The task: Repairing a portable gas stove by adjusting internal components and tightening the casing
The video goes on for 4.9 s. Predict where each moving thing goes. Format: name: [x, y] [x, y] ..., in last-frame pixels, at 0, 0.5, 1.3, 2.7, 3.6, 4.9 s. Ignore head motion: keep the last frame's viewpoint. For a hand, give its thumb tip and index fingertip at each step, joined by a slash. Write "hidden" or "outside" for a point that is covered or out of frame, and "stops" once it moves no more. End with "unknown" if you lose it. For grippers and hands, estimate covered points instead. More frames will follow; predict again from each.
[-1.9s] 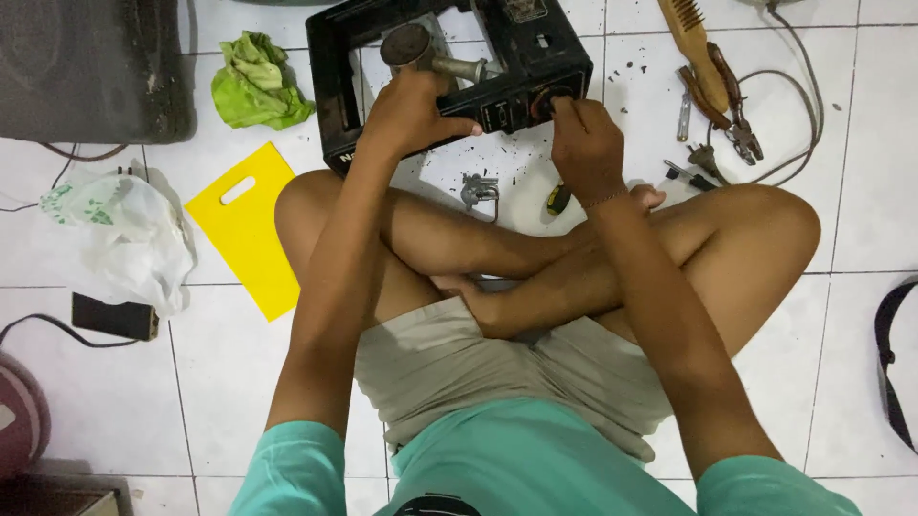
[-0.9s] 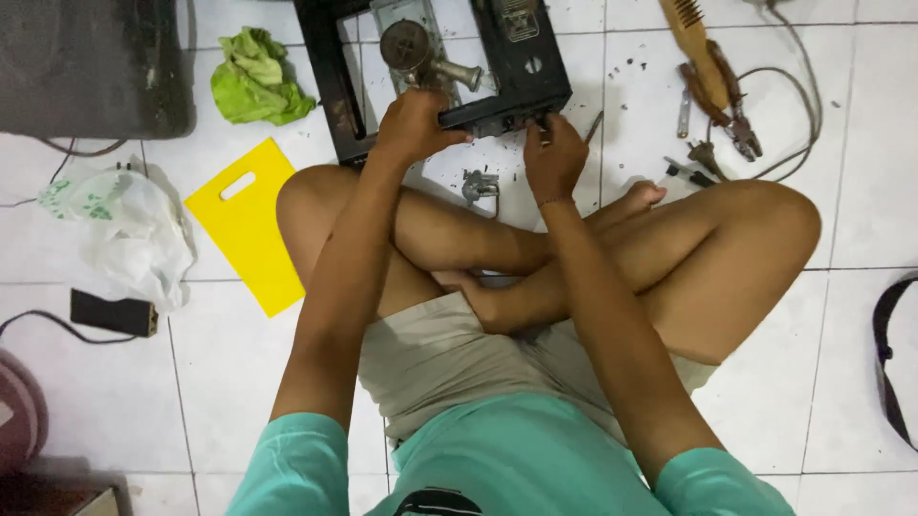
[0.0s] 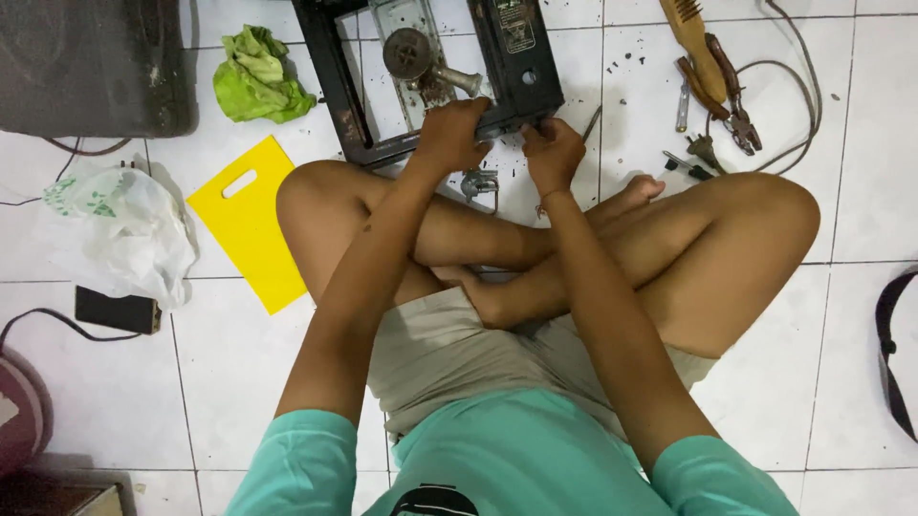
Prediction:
small black control knob: [534, 129] [524, 129] [527, 132] [514, 156] [498, 157] [504, 94]
left hand: [480, 144]/[483, 107] [486, 138]/[485, 128] [484, 136]/[483, 124] [513, 180]/[516, 161] [502, 165]/[496, 157] [507, 107]/[501, 100]
right hand: [527, 130]/[531, 133] [538, 122]/[527, 124] [536, 131]/[531, 130] [524, 160]/[523, 161] [531, 130]/[537, 114] [541, 145]/[544, 130]

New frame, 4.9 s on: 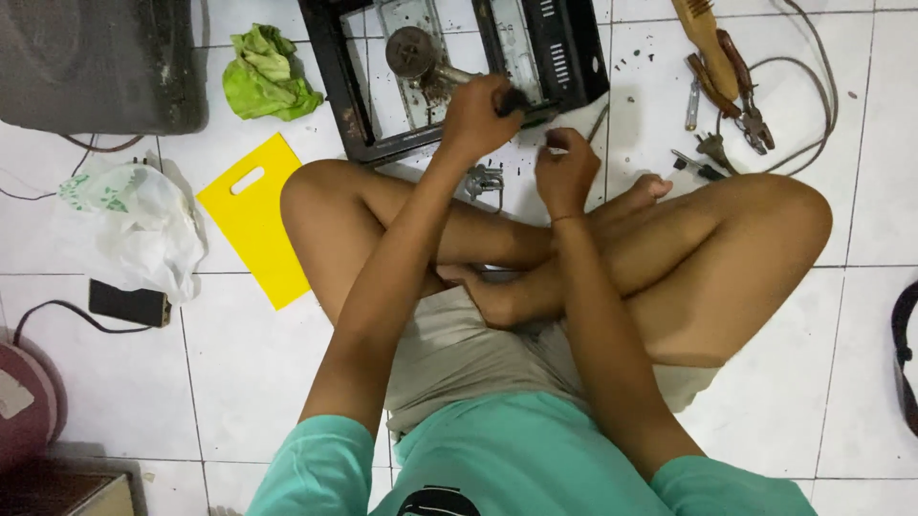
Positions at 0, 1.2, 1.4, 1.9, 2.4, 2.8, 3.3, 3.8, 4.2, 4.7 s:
small black control knob: [509, 100] [578, 126] [579, 127] [577, 127] [579, 127] [575, 125] [568, 133] stops
left hand: [512, 113]/[506, 106] [503, 120]/[506, 127] [510, 125]/[504, 126] [546, 104]/[515, 111] [533, 113]/[498, 113] [492, 123]/[485, 132] [492, 141]/[459, 127] [496, 144]/[489, 130] [508, 126]/[487, 136] [509, 123]/[487, 131]
right hand: [546, 151]/[549, 136] [567, 122]/[568, 121] [567, 124]/[567, 121] [565, 124]/[566, 122] [568, 124]/[569, 121] [564, 123]/[566, 119] [557, 131]/[556, 129] stops

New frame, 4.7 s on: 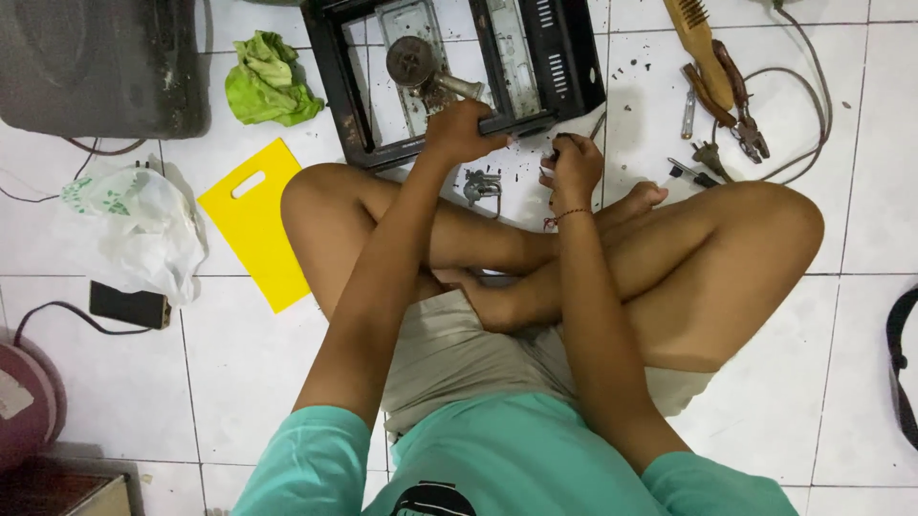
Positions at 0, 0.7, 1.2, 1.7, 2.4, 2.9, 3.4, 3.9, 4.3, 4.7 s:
left hand: [507, 128]/[484, 135] [503, 136]/[487, 130] [484, 149]/[488, 135] [488, 151]/[485, 139] [482, 152]/[489, 134] [484, 153]/[474, 141] [481, 157]/[484, 144] [358, 75]/[295, 70] [341, 75]/[329, 61] [344, 75]/[321, 50]
right hand: [558, 141]/[560, 137] [558, 140]/[561, 135] [562, 136]/[558, 132] [561, 149]/[551, 138] [505, 143]/[506, 150] [510, 142]/[501, 147] [505, 149]/[501, 153] [507, 142]/[504, 154] [505, 153]/[504, 158] [508, 147]/[537, 144]

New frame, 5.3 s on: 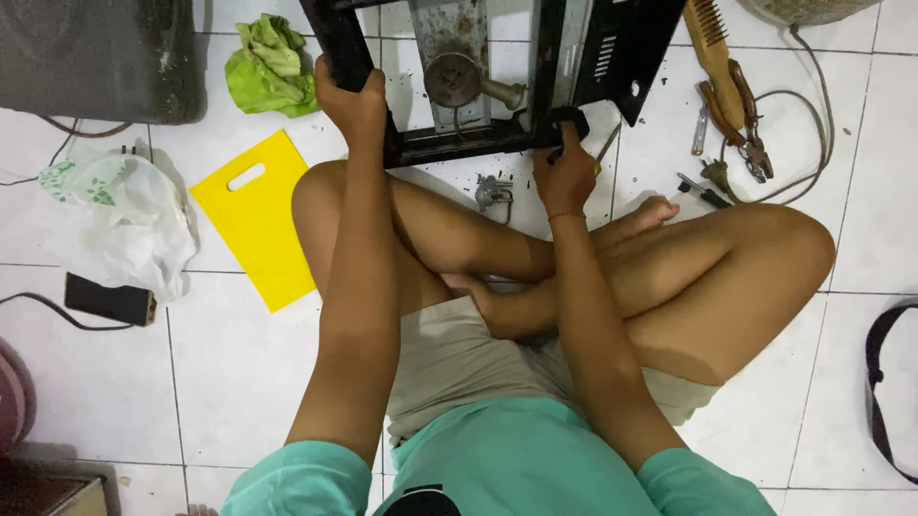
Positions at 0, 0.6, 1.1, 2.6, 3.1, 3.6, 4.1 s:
black portable gas stove: [482, 60] [502, 67] [488, 66] [484, 59] [486, 61] [491, 55] [480, 55]
left hand: [371, 74]/[350, 58] [395, 85]/[366, 58] [381, 82]/[358, 60] [379, 80]/[364, 68] [383, 84]/[375, 78] [383, 67]/[383, 75] [374, 69]/[365, 77]
right hand: [542, 150]/[559, 120] [553, 150]/[570, 118] [547, 159]/[562, 122] [549, 146]/[559, 118] [553, 148]/[561, 124] [556, 153]/[567, 130] [584, 138]/[604, 118]

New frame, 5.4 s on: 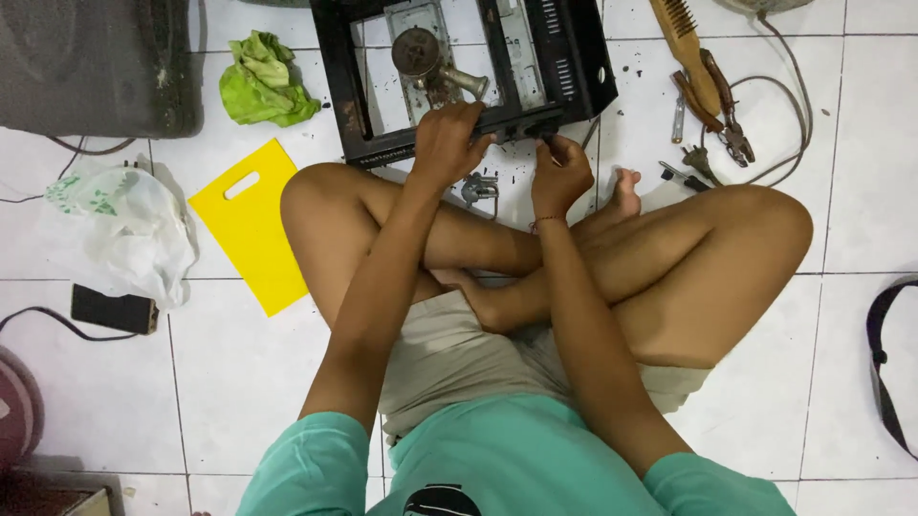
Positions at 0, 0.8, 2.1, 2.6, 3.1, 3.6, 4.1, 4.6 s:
left hand: [491, 134]/[482, 105] [475, 152]/[472, 130] [473, 157]/[476, 128] [474, 156]/[476, 126] [477, 136]/[471, 102] [469, 98]/[460, 59] [472, 104]/[463, 71] [467, 137]/[466, 108]
right hand: [542, 142]/[551, 138] [579, 139]/[598, 135] [531, 74]/[528, 75] [529, 58]/[528, 57] [652, 77]/[648, 78] [551, 98]/[564, 92] [534, 111]/[542, 108] [540, 161]/[536, 156]

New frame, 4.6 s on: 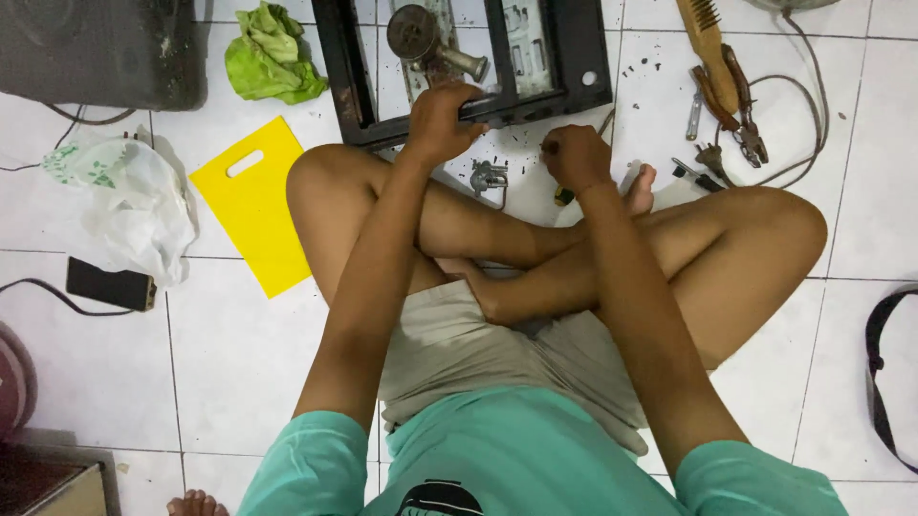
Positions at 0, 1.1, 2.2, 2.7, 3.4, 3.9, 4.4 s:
silver gas valve regulator: [488, 176] [488, 177] [508, 141] [512, 138] [517, 132] [523, 128] [491, 110]
left hand: [479, 128]/[480, 98] [470, 191]/[474, 172] [508, 156]/[508, 127] [524, 162]/[515, 115] [521, 153]/[516, 116] [503, 127]/[515, 122] [488, 131]/[486, 96]
right hand: [551, 157]/[547, 151] [589, 148]/[600, 141] [517, 149]/[515, 131] [577, 115]/[573, 108] [542, 123]/[538, 122] [547, 123]/[541, 124] [649, 129]/[650, 125]

